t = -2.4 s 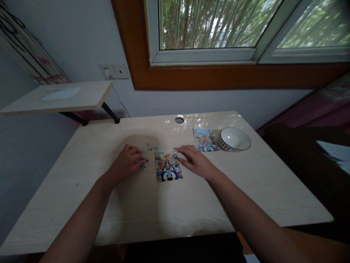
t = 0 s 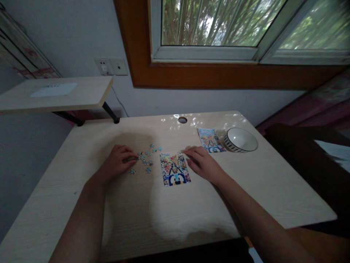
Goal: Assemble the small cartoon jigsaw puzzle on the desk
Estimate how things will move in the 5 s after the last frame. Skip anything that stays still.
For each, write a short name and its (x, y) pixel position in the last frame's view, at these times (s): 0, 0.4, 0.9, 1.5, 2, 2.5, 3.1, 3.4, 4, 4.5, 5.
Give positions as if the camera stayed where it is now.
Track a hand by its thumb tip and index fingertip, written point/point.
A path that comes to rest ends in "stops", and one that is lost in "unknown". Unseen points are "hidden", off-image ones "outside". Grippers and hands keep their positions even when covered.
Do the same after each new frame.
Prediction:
small blue jigsaw piece: (137, 159) (137, 159) (137, 159) (137, 159) (138, 159) (139, 158) (160, 160) (162, 161) (164, 162) (168, 165) (180, 151)
left hand: (136, 161)/(138, 158) (136, 161)/(138, 158) (134, 159)/(137, 155) (136, 162)/(136, 158) (138, 161)/(138, 161) (138, 158)/(138, 158) (160, 167)/(161, 157) (163, 168)/(163, 159) (164, 168)/(163, 160) (165, 169)/(165, 162) (162, 170)/(168, 167)
right hand: (190, 160)/(182, 153) (190, 160)/(182, 153) (190, 160)/(181, 153) (189, 160)/(182, 153) (189, 160)/(181, 153) (189, 161)/(182, 153) (186, 163)/(181, 161) (172, 170)/(168, 165) (172, 169)/(169, 167) (173, 171)/(170, 169) (185, 152)/(183, 152)

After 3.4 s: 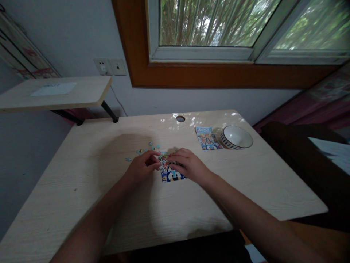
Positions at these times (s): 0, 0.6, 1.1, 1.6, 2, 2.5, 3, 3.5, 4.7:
small blue jigsaw piece: (160, 158) (162, 158) (166, 161) (177, 148) (173, 151) stops
left hand: (160, 165)/(161, 157) (162, 164)/(161, 157) (163, 166)/(163, 159) (160, 167)/(166, 164) stops
right hand: (169, 167)/(166, 162) (169, 165)/(166, 163) (170, 167)/(168, 165) (183, 150)/(181, 149) (178, 151)/(176, 151) (178, 151)/(174, 147) (177, 152)/(173, 149) (178, 151)/(173, 150) (182, 147)/(176, 144)

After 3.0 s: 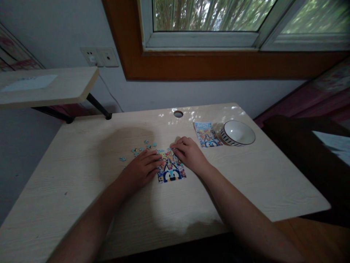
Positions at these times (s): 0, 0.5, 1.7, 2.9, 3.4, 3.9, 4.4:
left hand: (156, 170)/(165, 164) (156, 170)/(164, 164) (157, 169)/(164, 164) (148, 161)/(154, 155) (118, 144)/(121, 141) (124, 148)/(125, 146) (139, 170)/(136, 165)
right hand: (174, 150)/(170, 147) (175, 149)/(170, 148) (180, 145)/(173, 142) (176, 149)/(173, 147) stops

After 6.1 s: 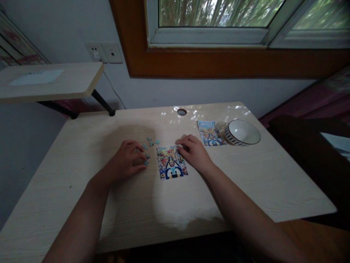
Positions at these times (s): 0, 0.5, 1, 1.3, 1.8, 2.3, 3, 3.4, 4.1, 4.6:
small blue jigsaw piece: (146, 164) (147, 162) (148, 160) (148, 160) (149, 159) (150, 159) (159, 153) (161, 154) (168, 149) (168, 149)
left hand: (145, 166)/(146, 161) (146, 163)/(148, 161) (148, 162)/(150, 158) (146, 160)/(149, 157) (146, 161)/(149, 158) (149, 161)/(150, 158) (156, 157)/(157, 148) (159, 158)/(159, 150) (162, 162)/(167, 155) (163, 164)/(168, 156)
right hand: (180, 147)/(176, 145) (179, 147)/(176, 145) (179, 147)/(175, 145) (179, 147)/(176, 145) (179, 147)/(176, 145) (179, 147)/(175, 144) (166, 161)/(164, 156) (165, 164)/(163, 158) (172, 150)/(170, 147) (171, 151)/(169, 146)

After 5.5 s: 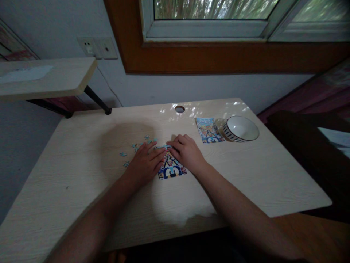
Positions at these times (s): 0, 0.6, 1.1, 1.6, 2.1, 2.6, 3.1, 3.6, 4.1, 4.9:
left hand: (162, 162)/(168, 153) (162, 162)/(168, 153) (162, 162)/(167, 153) (161, 162)/(163, 152) (161, 162)/(163, 153) (160, 162)/(162, 152) (163, 167)/(168, 157) (170, 173)/(174, 159) (170, 177)/(174, 158) (169, 178)/(178, 172)
right hand: (169, 149)/(167, 144) (170, 150)/(167, 147) (170, 150)/(167, 146) (171, 151)/(167, 146) (171, 155)/(167, 150) (180, 150)/(176, 147) (179, 148)/(176, 142) stops

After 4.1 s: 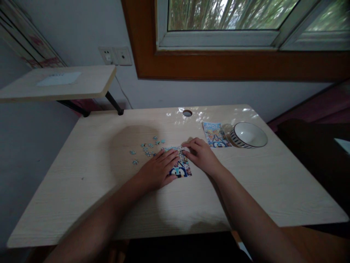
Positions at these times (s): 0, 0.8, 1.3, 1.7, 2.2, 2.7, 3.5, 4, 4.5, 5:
partly assembled cartoon jigsaw puzzle: (179, 163) (179, 163) (179, 163) (179, 163) (179, 163) (179, 163) (179, 163) (179, 163) (174, 166) (171, 170)
left hand: (176, 177)/(180, 159) (175, 178)/(183, 172) (153, 149)/(158, 142) (152, 148)/(158, 136) (131, 138)/(136, 134) (153, 158)/(152, 151) (150, 150)/(151, 147) (150, 149)/(151, 148) (153, 149)/(153, 149) (154, 150)/(155, 149)
right hand: (184, 151)/(182, 146) (184, 151)/(182, 146) (184, 151)/(181, 146) (184, 151)/(181, 146) (184, 151)/(181, 146) (184, 151)/(181, 146) (184, 151)/(181, 146) (184, 151)/(181, 146) (181, 153)/(178, 147) (177, 156)/(176, 149)

